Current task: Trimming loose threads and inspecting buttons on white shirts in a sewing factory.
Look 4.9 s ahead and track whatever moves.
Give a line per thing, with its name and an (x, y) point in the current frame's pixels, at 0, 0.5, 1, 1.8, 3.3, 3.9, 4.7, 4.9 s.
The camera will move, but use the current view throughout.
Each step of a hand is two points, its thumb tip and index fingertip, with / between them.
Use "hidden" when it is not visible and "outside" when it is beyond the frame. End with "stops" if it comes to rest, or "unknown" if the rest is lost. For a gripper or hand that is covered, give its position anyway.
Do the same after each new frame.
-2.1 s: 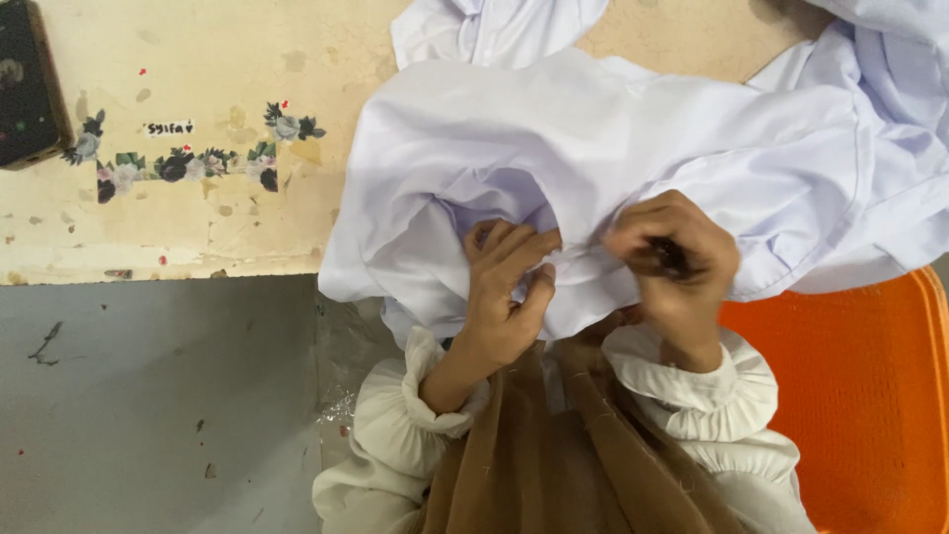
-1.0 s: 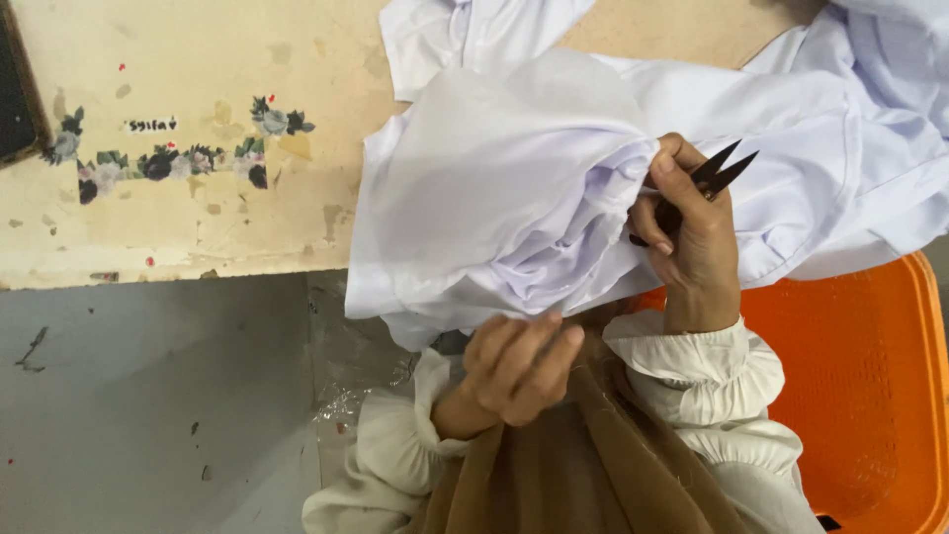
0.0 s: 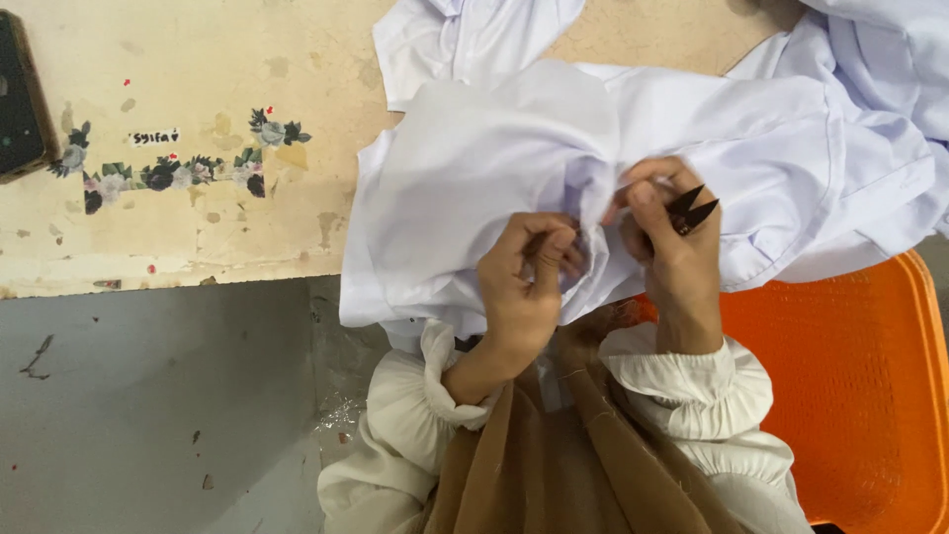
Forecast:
white shirt: (590, 193) (585, 178) (575, 181) (585, 204) (558, 220) (563, 195) (551, 200) (550, 197)
black thread snips: (685, 217) (589, 244) (605, 246) (558, 320) (564, 253) (622, 168) (681, 175) (697, 203)
left hand: (566, 228)/(574, 235) (564, 230)/(567, 239) (527, 265)/(506, 253) (388, 131)/(402, 139) (428, 222)/(450, 220) (444, 277)/(432, 250) (385, 280)/(354, 296) (376, 276)/(305, 259)
right hand: (637, 186)/(633, 173) (605, 247)/(583, 241) (607, 248)/(592, 224) (509, 287)/(514, 286) (534, 244)/(545, 220) (584, 158)/(556, 151) (660, 148)/(645, 128) (698, 169)/(702, 154)

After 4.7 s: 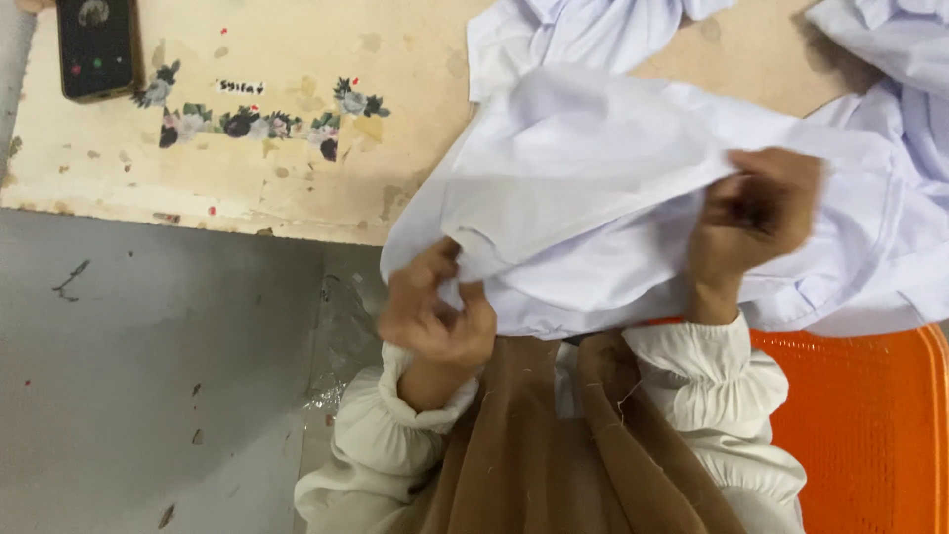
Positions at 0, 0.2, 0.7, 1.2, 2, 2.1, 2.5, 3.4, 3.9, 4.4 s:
white shirt: (630, 208) (635, 204) (570, 188) (536, 183) (564, 190) (563, 202) (553, 200) (550, 203) (586, 228) (617, 249)
black thread snips: (753, 205) (773, 232) (800, 214) (789, 196) (786, 276) (725, 233) (741, 228) (774, 216) (848, 229) (884, 199)
left hand: (459, 259)/(430, 268) (448, 255)/(389, 225) (384, 230)/(334, 211) (375, 224)/(355, 198) (524, 270)/(525, 236) (519, 232)/(506, 180) (395, 192)/(400, 180) (463, 203)/(465, 187) (490, 142)/(478, 107) (535, 191)/(523, 170)
right hand: (734, 177)/(727, 155) (779, 199)/(785, 186) (750, 165)/(785, 146) (779, 152)/(781, 143) (774, 234)/(762, 211) (747, 230)/(727, 189) (750, 216)/(731, 185) (757, 199)/(775, 165) (820, 201)/(839, 164) (800, 222)/(855, 201)

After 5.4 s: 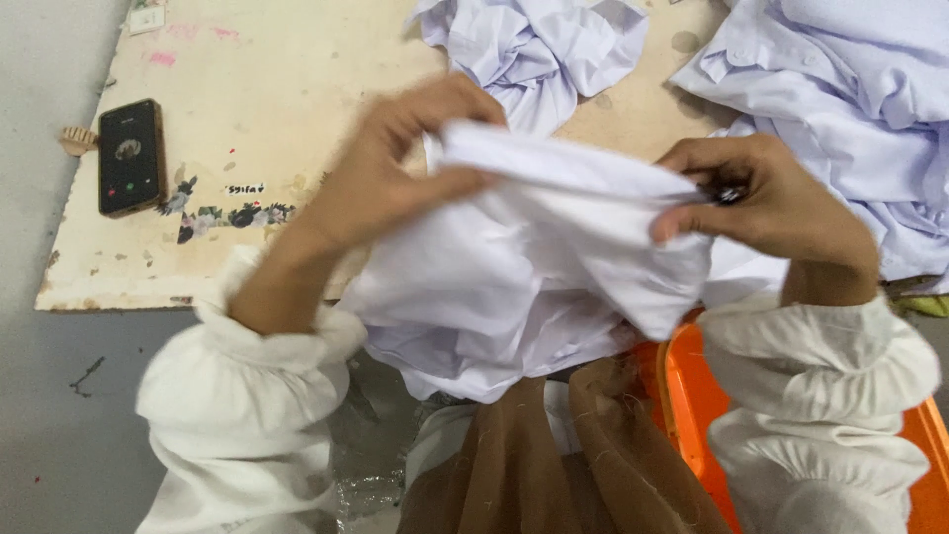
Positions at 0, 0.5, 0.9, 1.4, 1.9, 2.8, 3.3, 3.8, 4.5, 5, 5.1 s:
white shirt: (534, 252) (583, 237) (572, 224) (533, 240) (527, 229) (533, 210) (526, 209) (532, 206) (534, 224) stops
black thread snips: (724, 188) (699, 206) (687, 216) (676, 224) (678, 217) (596, 240) (591, 241) (629, 222) (620, 253) (593, 267) (620, 251)
left hand: (497, 183)/(499, 161) (346, 183)/(323, 188) (357, 129)/(330, 131) (438, 237)/(411, 191) (577, 233)/(546, 231) (564, 218)/(566, 226) (563, 219)/(565, 227) (546, 209)/(535, 178) (561, 245)/(558, 246) stops

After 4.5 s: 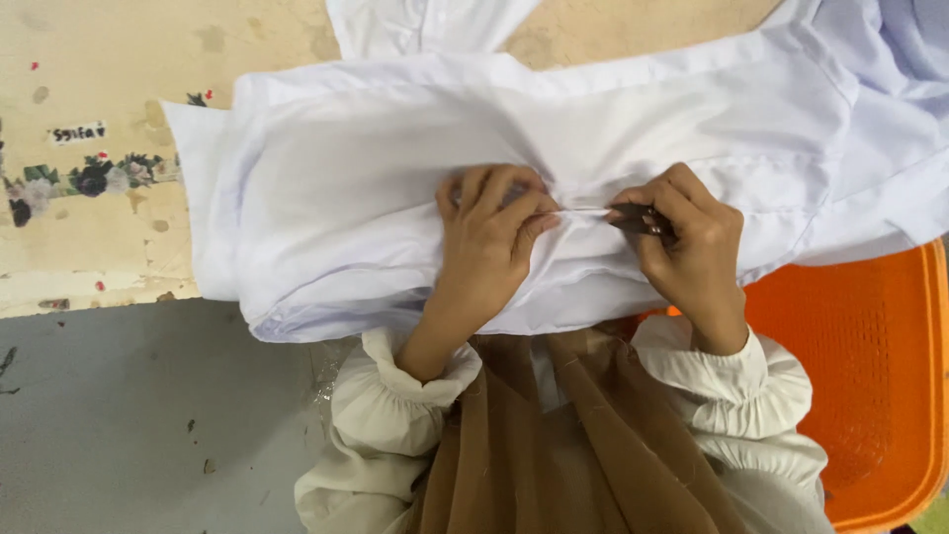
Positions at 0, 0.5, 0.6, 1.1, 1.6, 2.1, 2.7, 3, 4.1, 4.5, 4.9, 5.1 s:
white shirt: (519, 178) (526, 188) (524, 186) (523, 186) (524, 186) (517, 189) (520, 209) (524, 211) (518, 209) (517, 208) (506, 220) (516, 233)
black thread snips: (641, 220) (604, 265) (647, 245) (616, 243) (596, 233) (622, 254) (651, 305) (638, 316) (606, 278) (655, 312) (659, 329) (622, 303)
left hand: (559, 218)/(553, 214) (562, 238)/(566, 229) (558, 235)/(564, 227) (547, 220)/(564, 216) (546, 219)/(564, 219) (549, 243)/(539, 236) (552, 264)/(557, 253) (557, 270)/(562, 258) (560, 274)/(565, 252) (552, 279)/(549, 249) (557, 277)/(524, 235) (561, 285)/(523, 238)
right hand: (625, 201)/(618, 206) (574, 218)/(579, 222) (605, 219)/(604, 222) (600, 249)/(623, 226) (588, 236)/(596, 222) (580, 226)/(592, 228) (616, 285)/(624, 265) (609, 273)/(600, 282) (597, 283)/(618, 267) (606, 277)/(625, 268) (603, 304)/(620, 274) (584, 268)/(588, 259)

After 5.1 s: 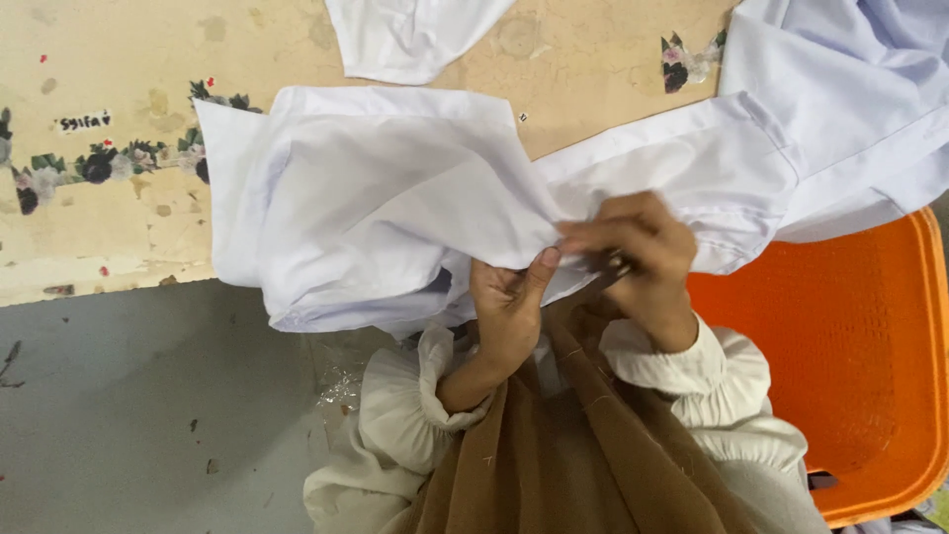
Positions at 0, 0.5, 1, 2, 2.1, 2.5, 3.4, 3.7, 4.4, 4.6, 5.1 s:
white shirt: (507, 205) (504, 198) (503, 197) (505, 201) (506, 199) (509, 203) (512, 202) (509, 203) (515, 222) (519, 216) (527, 217)
black thread snips: (612, 267) (607, 233) (601, 239) (660, 317) (689, 332) (639, 292) (621, 271) (669, 272) (711, 239) (689, 252) (645, 333)
left hand: (553, 257)/(515, 212) (552, 259)/(521, 217) (554, 262)/(525, 223) (544, 247)/(503, 189) (543, 255)/(510, 196) (553, 268)/(539, 212) (558, 266)/(546, 207) (555, 258)/(552, 216) (590, 209)/(583, 225) (574, 191)/(575, 217) (527, 156)/(533, 170)
right hand: (575, 235)/(578, 225) (589, 240)/(599, 222) (587, 232)/(587, 234) (638, 338)/(613, 311) (637, 343)/(624, 305) (586, 284)/(590, 271) (601, 260)/(602, 262) (609, 277)/(642, 234) (627, 220)/(646, 190) (636, 239)/(649, 233) (606, 305)/(618, 279)

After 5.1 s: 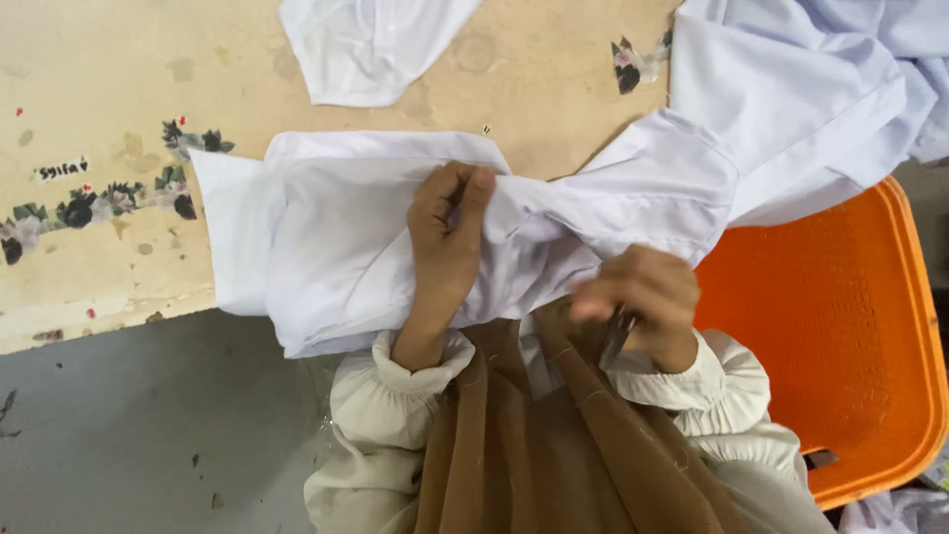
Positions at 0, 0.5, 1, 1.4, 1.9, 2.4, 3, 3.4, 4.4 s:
white shirt: (497, 230) (478, 216) (479, 193) (492, 203) (489, 206) (480, 206) (460, 225) (477, 249) (421, 230)
black thread snips: (620, 332) (773, 154) (646, 111) (659, 121) (660, 121) (658, 118) (680, 64) (465, 234) (650, 106)
left hand: (490, 173)/(500, 185) (383, 204)/(325, 123) (544, 238)/(528, 198) (439, 218)/(450, 205) (548, 227)/(568, 195) (272, 171)/(221, 130) (15, 226)/(151, 158) (57, 335)/(291, 134) (7, 140)/outside
right hand: (580, 308)/(591, 282) (762, 125)/(748, 122) (669, 123)/(644, 76) (672, 127)/(642, 75) (673, 122)/(644, 75) (665, 129)/(638, 79) (666, 59)/(659, 31) (409, 267)/(369, 188) (588, 150)/(595, 133)

